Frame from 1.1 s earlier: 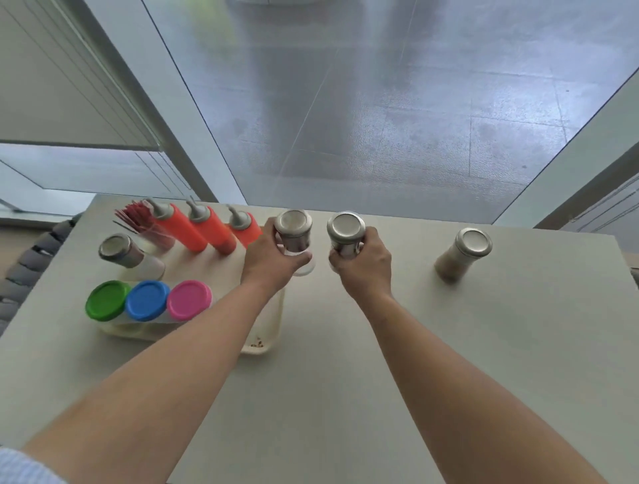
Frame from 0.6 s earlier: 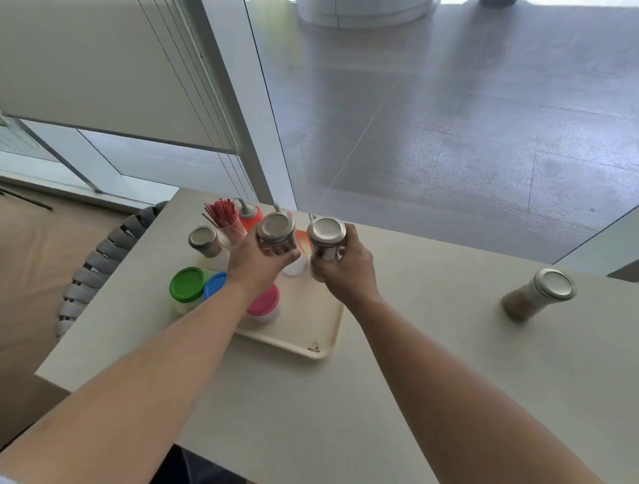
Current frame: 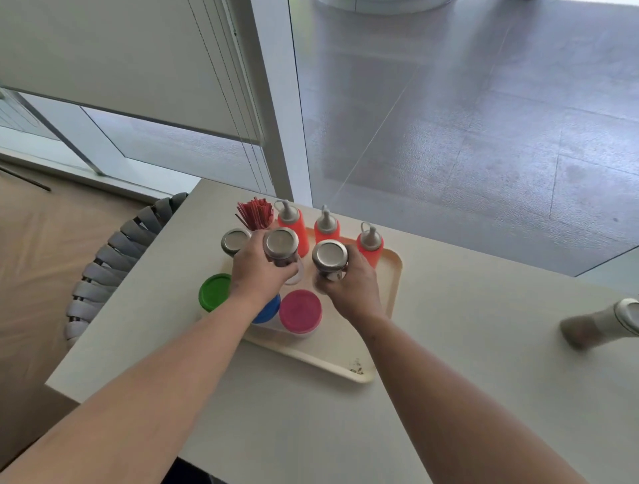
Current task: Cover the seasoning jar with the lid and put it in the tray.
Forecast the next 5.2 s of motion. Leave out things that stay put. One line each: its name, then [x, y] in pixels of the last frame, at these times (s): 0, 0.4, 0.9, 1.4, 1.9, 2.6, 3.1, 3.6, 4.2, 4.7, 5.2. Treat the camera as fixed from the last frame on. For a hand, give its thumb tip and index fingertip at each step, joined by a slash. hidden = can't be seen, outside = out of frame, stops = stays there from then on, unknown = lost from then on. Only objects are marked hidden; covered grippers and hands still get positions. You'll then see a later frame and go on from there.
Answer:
glass jar of brown seasoning with metal lid: [602, 325] [602, 325] [602, 325] [602, 325] [602, 325] [610, 319] [597, 319] [577, 312] [432, 292] [376, 297] [370, 290]
left hand: [300, 266]/[278, 237] [298, 265]/[275, 243] [296, 268]/[275, 250] [291, 278]/[256, 240] [393, 304]/[364, 254] [576, 335]/[559, 276] [609, 339]/[612, 310] [577, 327]/[582, 307] [422, 312]/[419, 283] [366, 319]/[363, 281] [334, 299]/[332, 278]
right hand: [319, 277]/[331, 256] [311, 271]/[321, 252] [314, 276]/[323, 255] [327, 290]/[352, 261] [422, 316]/[446, 290] [627, 327]/outside [614, 337]/outside [593, 332]/[608, 304] [432, 306]/[442, 280] [371, 308]/[378, 282] [389, 322]/[402, 299]

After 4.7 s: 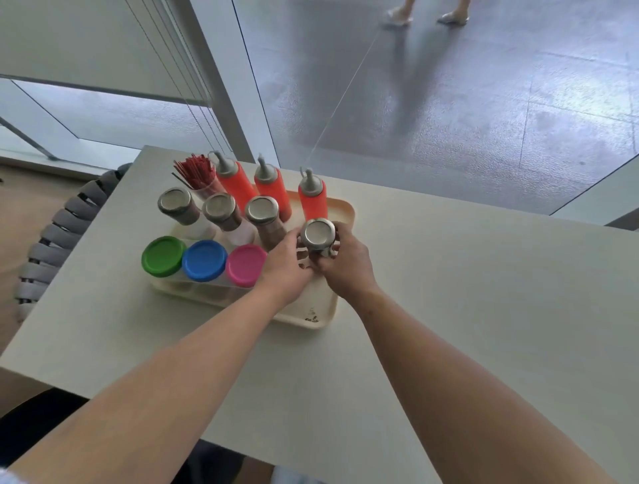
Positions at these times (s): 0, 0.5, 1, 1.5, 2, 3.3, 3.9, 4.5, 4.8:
glass jar of white seasoning with metal lid: [228, 218] [228, 218] [228, 218] [228, 218] [228, 218] [125, 291] outside outside outside
glass jar of dark seasoning with metal lid: [267, 221] [267, 221] [267, 221] [267, 221] [267, 221] [174, 265] [12, 438] outside outside
glass jar of brown seasoning with metal lid: [318, 242] [310, 235] [310, 235] [310, 235] [310, 235] [224, 254] [69, 407] outside outside
cream plastic tray: [258, 251] [258, 251] [258, 251] [258, 251] [258, 234] [174, 306] outside outside outside
left hand: [312, 266]/[308, 229] [275, 247]/[271, 227] [149, 225]/[146, 229] [137, 262]/[140, 265] [166, 255]/[170, 252] [69, 360]/[60, 369] outside outside outside
right hand: [315, 254]/[322, 228] [338, 268]/[352, 245] [339, 285]/[344, 262] [348, 258]/[344, 233] [345, 222]/[347, 227] [275, 259]/[274, 263] [152, 375]/[158, 374] [69, 475]/[72, 474] [67, 464]/[72, 459]

